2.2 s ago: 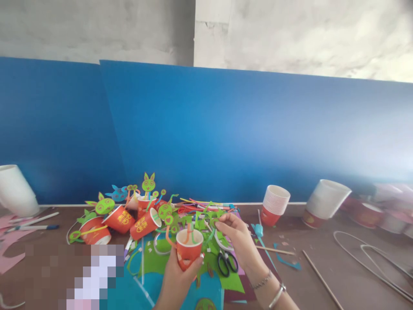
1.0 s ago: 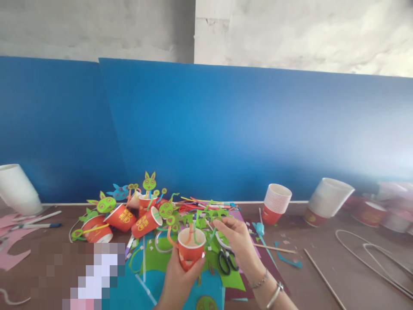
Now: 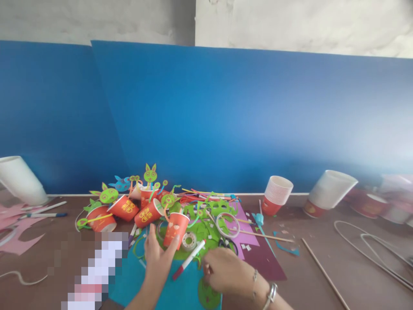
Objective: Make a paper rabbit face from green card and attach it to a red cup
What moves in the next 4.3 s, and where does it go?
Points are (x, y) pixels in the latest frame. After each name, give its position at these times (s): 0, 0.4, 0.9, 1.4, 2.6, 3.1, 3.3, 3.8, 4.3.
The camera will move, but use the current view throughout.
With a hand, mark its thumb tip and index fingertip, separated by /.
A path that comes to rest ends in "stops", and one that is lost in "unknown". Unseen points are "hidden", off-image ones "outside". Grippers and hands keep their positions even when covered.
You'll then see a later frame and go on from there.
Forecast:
round green card rabbit face: (208, 293) (207, 269) (203, 273) (203, 264) (202, 275) stops
thin white tape roll: (228, 226) (228, 226) (225, 225) (223, 223) (209, 214) (207, 222) (207, 222) (205, 225) (223, 223)
small piece of white tape: hidden hidden hidden hidden hidden hidden hidden (197, 222) (187, 211)
right hand: (213, 280)/(210, 284) (207, 251)/(202, 239) (236, 239)/(225, 229) (229, 231)/(225, 227) (211, 226)/(208, 229) (211, 228)/(206, 233) (212, 228)/(207, 233) (206, 228)/(202, 232) (226, 224)/(223, 227)

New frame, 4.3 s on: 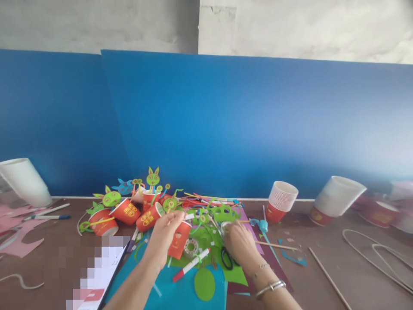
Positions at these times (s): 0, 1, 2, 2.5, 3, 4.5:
red paper cup with straw arms: (179, 239) (180, 238) (196, 248) (196, 248) (196, 248) (192, 244)
small piece of white tape: (189, 216) (183, 217) (209, 226) (210, 226) (210, 226) hidden
left hand: (184, 212)/(185, 214) (180, 223)/(168, 201) (194, 260)/(180, 227) (194, 261)/(180, 227) (193, 261)/(180, 228) (190, 254)/(176, 225)
right hand: (229, 230)/(225, 233) (214, 226)/(211, 230) (212, 222)/(213, 229) (214, 222)/(213, 229) (211, 226)/(214, 229) (210, 223)/(213, 230)

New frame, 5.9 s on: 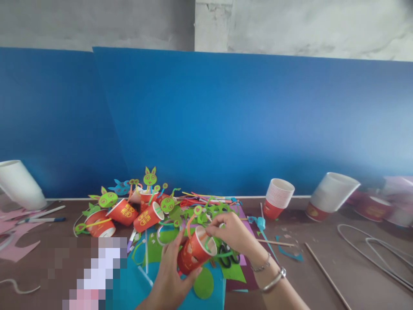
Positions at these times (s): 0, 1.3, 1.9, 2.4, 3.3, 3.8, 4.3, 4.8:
red paper cup with straw arms: (196, 251) (199, 255) (191, 245) (187, 243) (192, 233) (197, 231) (199, 231) (202, 242)
left hand: (193, 263)/(182, 229) (194, 277)/(188, 230) (190, 257)/(178, 226) (180, 251)/(175, 233) (199, 224)/(203, 224) (200, 222)/(199, 227) (198, 222)/(198, 230) (197, 226)/(198, 227)
right hand: (207, 229)/(209, 235) (216, 240)/(203, 232) (217, 221)/(210, 216) (201, 226)/(201, 221) (205, 222)/(200, 220) (204, 221)/(201, 226) (204, 222)/(201, 227) (211, 219)/(207, 222)

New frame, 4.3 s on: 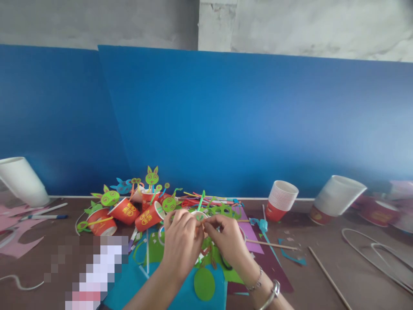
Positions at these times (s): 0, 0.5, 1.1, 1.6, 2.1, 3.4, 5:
red paper cup with straw arms: (201, 232) (204, 244) (202, 256) (202, 271) (201, 253) (187, 235) hidden
round green card rabbit face: (205, 284) (205, 284) (205, 284) (205, 284) (205, 284) hidden (212, 219)
left hand: (200, 223)/(200, 231) (199, 227)/(200, 228) (204, 231)/(203, 229) (211, 248)/(210, 236) (203, 228)/(209, 223) (190, 208)/(190, 212) unknown
right hand: (206, 223)/(203, 228) (213, 220)/(210, 223) (228, 214)/(222, 209) (214, 232)/(214, 240) (219, 220)/(218, 229) (206, 278)/(201, 283) (217, 228)/(217, 227)

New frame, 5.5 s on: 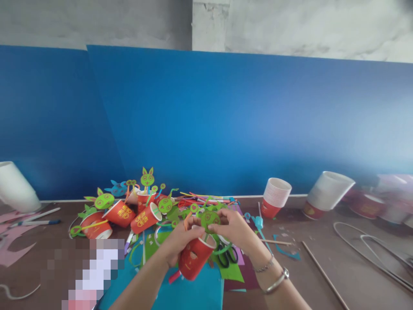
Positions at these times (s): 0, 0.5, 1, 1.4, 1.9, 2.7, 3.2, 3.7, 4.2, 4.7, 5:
red paper cup with straw arms: (197, 256) (199, 253) (198, 251) (200, 251) (198, 249) (188, 236) (184, 230) (184, 228) stops
round green card rabbit face: (210, 220) (215, 225) (215, 223) (217, 224) (214, 221) (193, 210) (182, 204) (184, 206) stops
thin white tape roll: (228, 232) (228, 232) (228, 232) (228, 232) (228, 232) (228, 232) (228, 232) (227, 232) (226, 232) (224, 232) (213, 226)
left hand: (207, 229)/(202, 226) (213, 240)/(209, 221) (213, 239)/(208, 217) (215, 242)/(208, 218) (210, 234)/(205, 216) unknown
right hand: (209, 227)/(210, 221) (214, 230)/(209, 218) (212, 228)/(209, 217) (211, 231)/(218, 237) (210, 225)/(213, 228) (221, 249)/(219, 252) (214, 258)/(209, 258) (218, 242)/(214, 241) (217, 229)/(214, 233) (233, 239)/(227, 241) (219, 231)/(218, 235)

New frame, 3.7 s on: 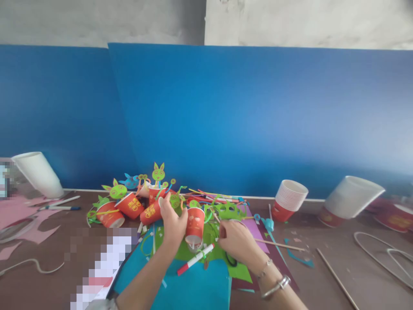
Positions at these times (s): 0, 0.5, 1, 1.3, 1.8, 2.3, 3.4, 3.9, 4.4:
thin white tape roll: (236, 231) (235, 231) (233, 231) (223, 224) (224, 217) (221, 222) (231, 228) (230, 234) hidden
small piece of white tape: hidden hidden hidden hidden hidden (215, 217) (207, 210) (213, 214) (214, 215)
right hand: (227, 240)/(222, 239) (227, 228)/(223, 232) (242, 239)/(236, 241) (228, 230)/(227, 234) (228, 226)/(228, 229) (223, 226)/(222, 231) (232, 224)/(230, 232) (216, 214)/(216, 215) (217, 216)/(218, 222)

